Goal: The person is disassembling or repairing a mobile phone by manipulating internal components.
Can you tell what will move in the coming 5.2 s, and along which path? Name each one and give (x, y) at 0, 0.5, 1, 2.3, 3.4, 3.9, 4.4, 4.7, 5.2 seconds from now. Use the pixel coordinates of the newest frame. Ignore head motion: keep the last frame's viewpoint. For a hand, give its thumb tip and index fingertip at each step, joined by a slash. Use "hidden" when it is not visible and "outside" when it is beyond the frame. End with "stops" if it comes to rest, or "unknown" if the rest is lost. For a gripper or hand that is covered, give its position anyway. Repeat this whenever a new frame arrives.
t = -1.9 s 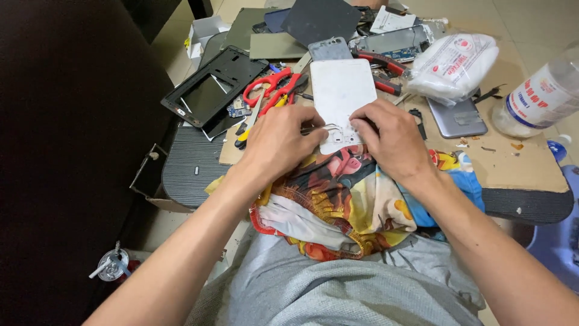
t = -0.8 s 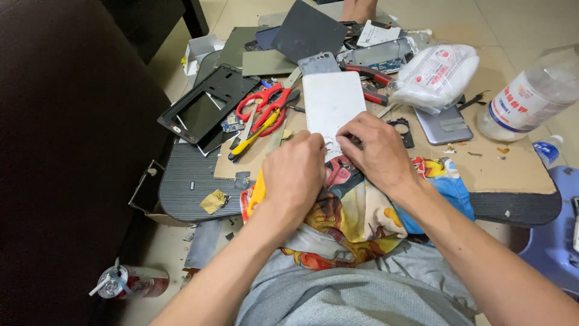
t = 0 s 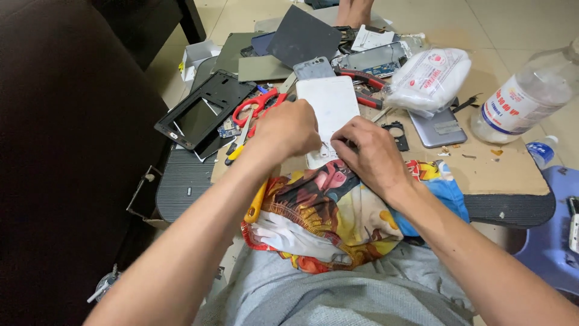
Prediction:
curved metal tweezers: (322, 145) (322, 144) (322, 144) (316, 139) (316, 140) (317, 139) (314, 141) (307, 136) (308, 142)
left hand: (309, 139)/(308, 134) (315, 132)/(316, 133) (309, 141)/(312, 140) (311, 145)/(313, 143) (310, 148)/(312, 147) (314, 147)/(315, 145) (311, 149)/(313, 148) (307, 144)/(308, 143) (308, 150)/(310, 147)
right hand: (335, 145)/(332, 142) (337, 144)/(334, 141) (336, 145)/(333, 142) (338, 136)/(336, 136) (340, 132)/(339, 133) (338, 134)/(337, 135) (338, 136)/(338, 137) (334, 139)/(334, 141) (333, 144)/(332, 142)

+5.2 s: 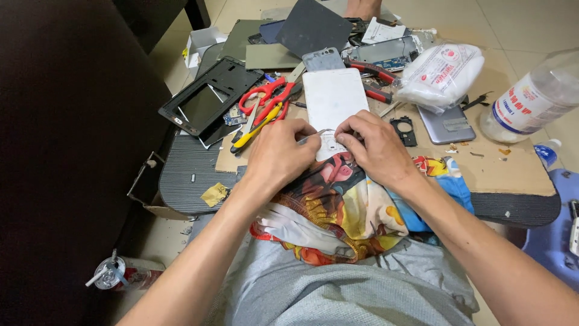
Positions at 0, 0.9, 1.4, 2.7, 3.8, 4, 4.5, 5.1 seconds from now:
curved metal tweezers: (315, 134) (321, 138) (325, 137) (329, 139) (323, 141) stops
left hand: (315, 142)/(316, 140) (314, 146)/(318, 146) (317, 140)/(319, 143) (318, 150)/(322, 144) (317, 149)/(320, 148) (317, 146)/(320, 149) (330, 138)/(327, 139) (318, 146)/(317, 146)

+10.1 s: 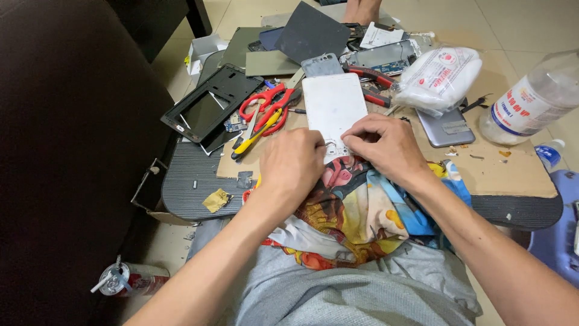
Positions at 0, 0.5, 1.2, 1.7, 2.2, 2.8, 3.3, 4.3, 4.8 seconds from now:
left hand: (319, 149)/(319, 151) (332, 155)/(333, 147) (323, 155)/(322, 151) (326, 156)/(326, 153) (328, 160)/(328, 155) (316, 148)/(314, 150) (319, 154)/(322, 155) (323, 160)/(322, 156) (322, 161)/(325, 154)

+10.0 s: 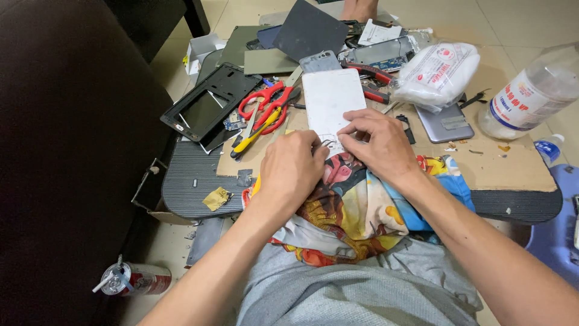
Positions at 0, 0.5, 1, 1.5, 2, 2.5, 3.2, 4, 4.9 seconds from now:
left hand: (323, 150)/(318, 149) (323, 152)/(322, 148) (319, 153)/(320, 151) (322, 151)/(321, 148) (321, 152)/(321, 149) (329, 154)/(332, 153) (322, 152)/(319, 152) (319, 159)/(322, 152) (324, 165)/(321, 158)

